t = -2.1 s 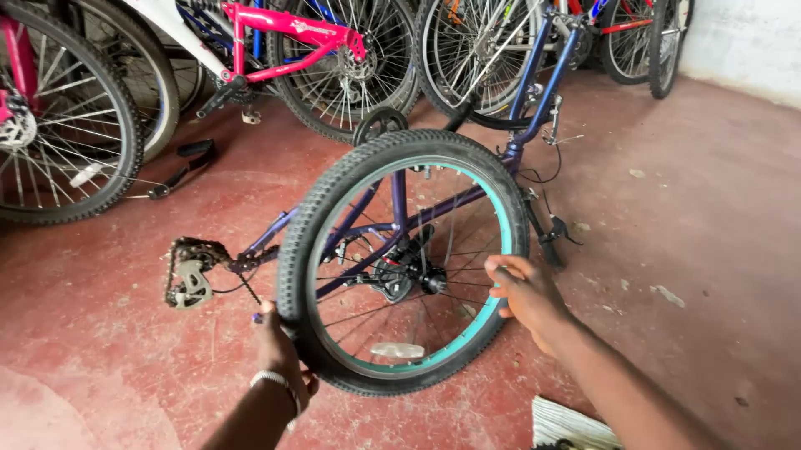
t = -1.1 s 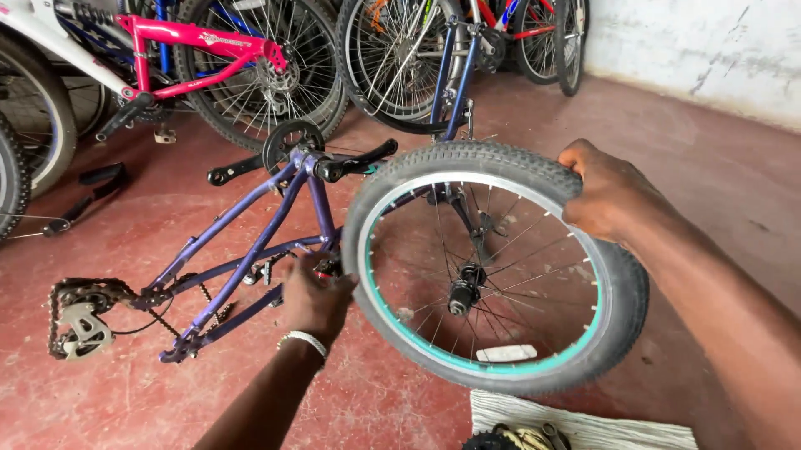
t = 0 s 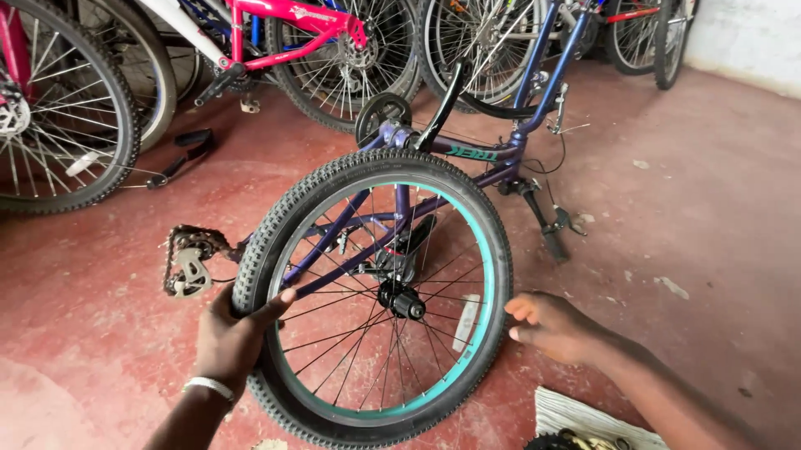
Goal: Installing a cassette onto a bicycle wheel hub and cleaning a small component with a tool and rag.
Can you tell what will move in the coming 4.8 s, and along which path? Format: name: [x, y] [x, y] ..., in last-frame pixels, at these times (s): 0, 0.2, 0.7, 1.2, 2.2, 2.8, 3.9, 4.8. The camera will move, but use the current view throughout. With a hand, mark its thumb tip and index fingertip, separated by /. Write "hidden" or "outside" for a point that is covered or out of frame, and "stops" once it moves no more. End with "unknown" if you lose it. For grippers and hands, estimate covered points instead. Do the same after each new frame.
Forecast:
black cassette: [553, 444] [553, 444] outside [541, 435] [478, 337] [465, 325] [392, 415] [371, 408]
left hand: [289, 300]/[270, 287] [290, 294]/[260, 307] outside [493, 436]/[498, 411] [429, 354]/[429, 329] [406, 343]/[425, 331] [383, 408]/[387, 400] [363, 402]/[368, 394]
right hand: [520, 335]/[511, 314] [542, 358]/[528, 344] outside [560, 411]/[560, 400] [511, 336]/[501, 314] [501, 316]/[475, 296] [395, 319]/[412, 331] [409, 321]/[417, 297]

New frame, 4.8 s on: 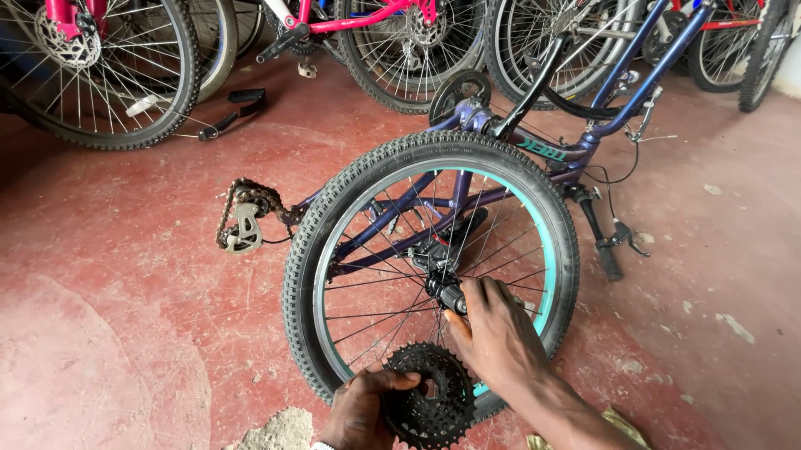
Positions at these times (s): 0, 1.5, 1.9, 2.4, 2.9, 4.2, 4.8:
bicycle wheel with teal rim: [432, 278] [434, 293] [398, 279] [428, 240] [416, 230] stops
black cassette: [425, 395] [371, 329] [391, 324] [430, 285] [438, 308] [471, 284] [463, 280]
left hand: [400, 384]/[406, 377] [355, 334]/[346, 282] [365, 338]/[345, 229] [414, 298]/[396, 190] [419, 314]/[402, 250] [455, 293]/[428, 271] [461, 299]/[433, 259]
right hand: [456, 312]/[468, 290] [454, 320]/[467, 309] [445, 326]/[458, 310] [447, 312]/[467, 295] [478, 332]/[465, 293] [500, 261]/[496, 232] [501, 270]/[497, 247]

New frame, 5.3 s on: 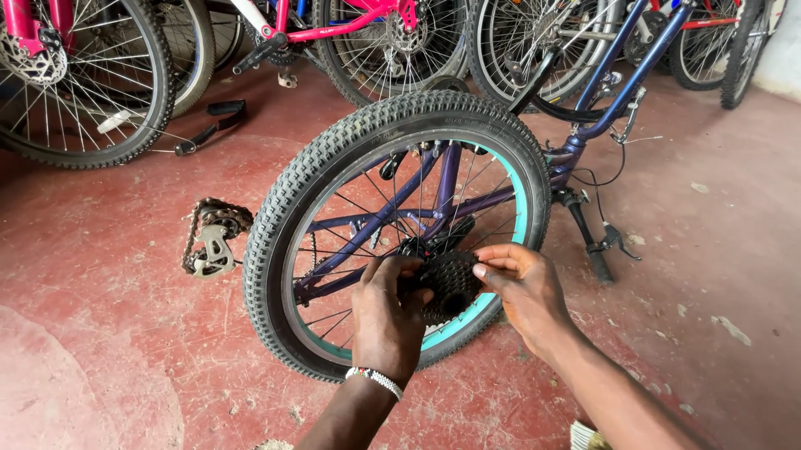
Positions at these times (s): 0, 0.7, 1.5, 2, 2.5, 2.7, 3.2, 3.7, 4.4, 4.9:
black cassette: [444, 286] [443, 286] [436, 271] [436, 273] [419, 267] stops
stained yellow rag: [601, 442] [601, 442] [601, 442] [601, 442] [601, 442] outside outside outside outside outside
small toothed sprocket: hidden hidden hidden hidden hidden hidden hidden outside outside [543, 426]
left hand: [418, 301]/[418, 266] [416, 299]/[412, 264] [426, 289]/[403, 265] [421, 316]/[409, 268] outside outside outside outside outside [531, 432]/[542, 429]
right hand: [479, 276]/[479, 254] [478, 274]/[476, 253] [438, 311]/[466, 262] [449, 323]/[475, 264] outside outside outside outside outside outside

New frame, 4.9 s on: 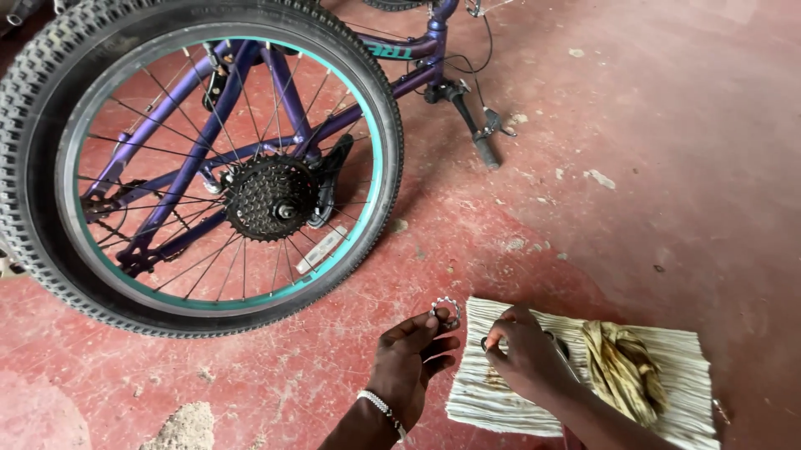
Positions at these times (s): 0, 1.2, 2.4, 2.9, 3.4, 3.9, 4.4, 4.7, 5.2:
small toothed sprocket: [444, 312] [394, 274] [422, 282] [413, 269] [352, 268] [298, 255] [291, 238] [292, 228] [267, 196]
left hand: [433, 322]/[445, 315] [391, 290]/[398, 281] [403, 290]/[406, 279] [400, 289]/[401, 277] [349, 282]/[350, 259] [293, 264]/[290, 267] [279, 255]/[285, 251] [282, 241]/[274, 237] [254, 213]/[245, 212]
right hand: [492, 355]/[494, 351] [416, 287]/[407, 278] [427, 303]/[430, 292] [419, 284]/[411, 266] [365, 285]/[374, 282] [308, 258]/[310, 254] [305, 231]/[299, 216] [319, 231]/[313, 213] [297, 198]/[292, 183]

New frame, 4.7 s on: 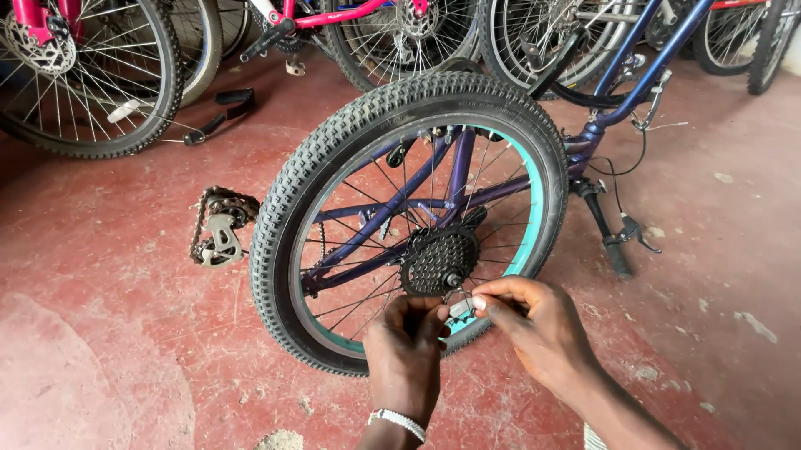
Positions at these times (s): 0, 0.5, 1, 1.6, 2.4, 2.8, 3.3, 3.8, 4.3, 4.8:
small toothed sprocket: [461, 306] [453, 273] [453, 276] [455, 280] [455, 282] [451, 282] [458, 275] stops
black lockring: hidden hidden hidden hidden hidden hidden [498, 312] [496, 331] [472, 315] [470, 310]
left hand: [450, 316]/[441, 309] [436, 285]/[431, 282] [437, 288]/[391, 261] [443, 293]/[395, 268] [443, 303]/[400, 261] [443, 296]/[396, 264] [427, 289]/[394, 279] [491, 350]/[492, 340] [458, 317]/[460, 323] [456, 316]/[457, 317]
right hand: [479, 315]/[475, 296] [471, 281]/[469, 266] [469, 282]/[470, 271] [471, 289]/[470, 277] [473, 290]/[472, 276] [466, 289]/[471, 290] [506, 304]/[493, 290] [497, 318]/[480, 308] [473, 339]/[473, 304] [468, 330]/[477, 300]

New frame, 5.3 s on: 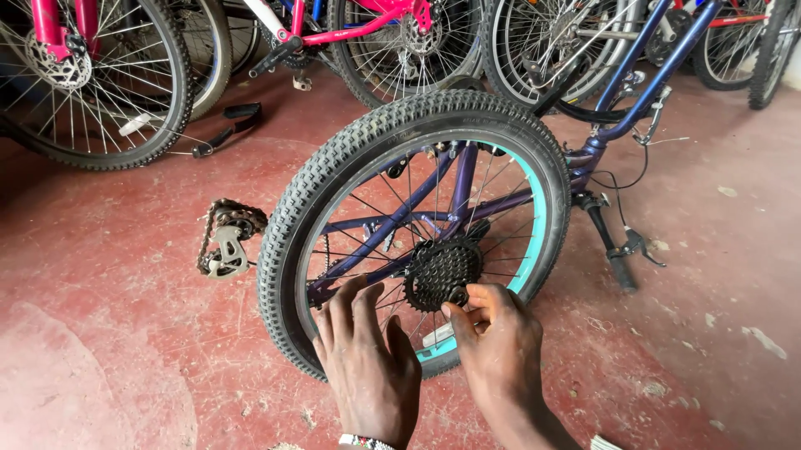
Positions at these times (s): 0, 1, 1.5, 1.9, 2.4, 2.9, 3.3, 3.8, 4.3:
black lockring: [458, 296] [465, 294] [453, 315] [462, 296] stops
left hand: [395, 328]/[381, 291] [434, 335]/[431, 329] [440, 312]/[435, 312] [380, 311]/[394, 345] [402, 331]/[385, 293] [393, 317]/[377, 284] [394, 325]/[392, 325] [396, 323]/[390, 321] [422, 307]/[396, 305]
right hand: [450, 314]/[471, 294] [461, 312]/[480, 286] [447, 342]/[453, 304] [456, 314]/[474, 288] [455, 306]/[473, 287] stops

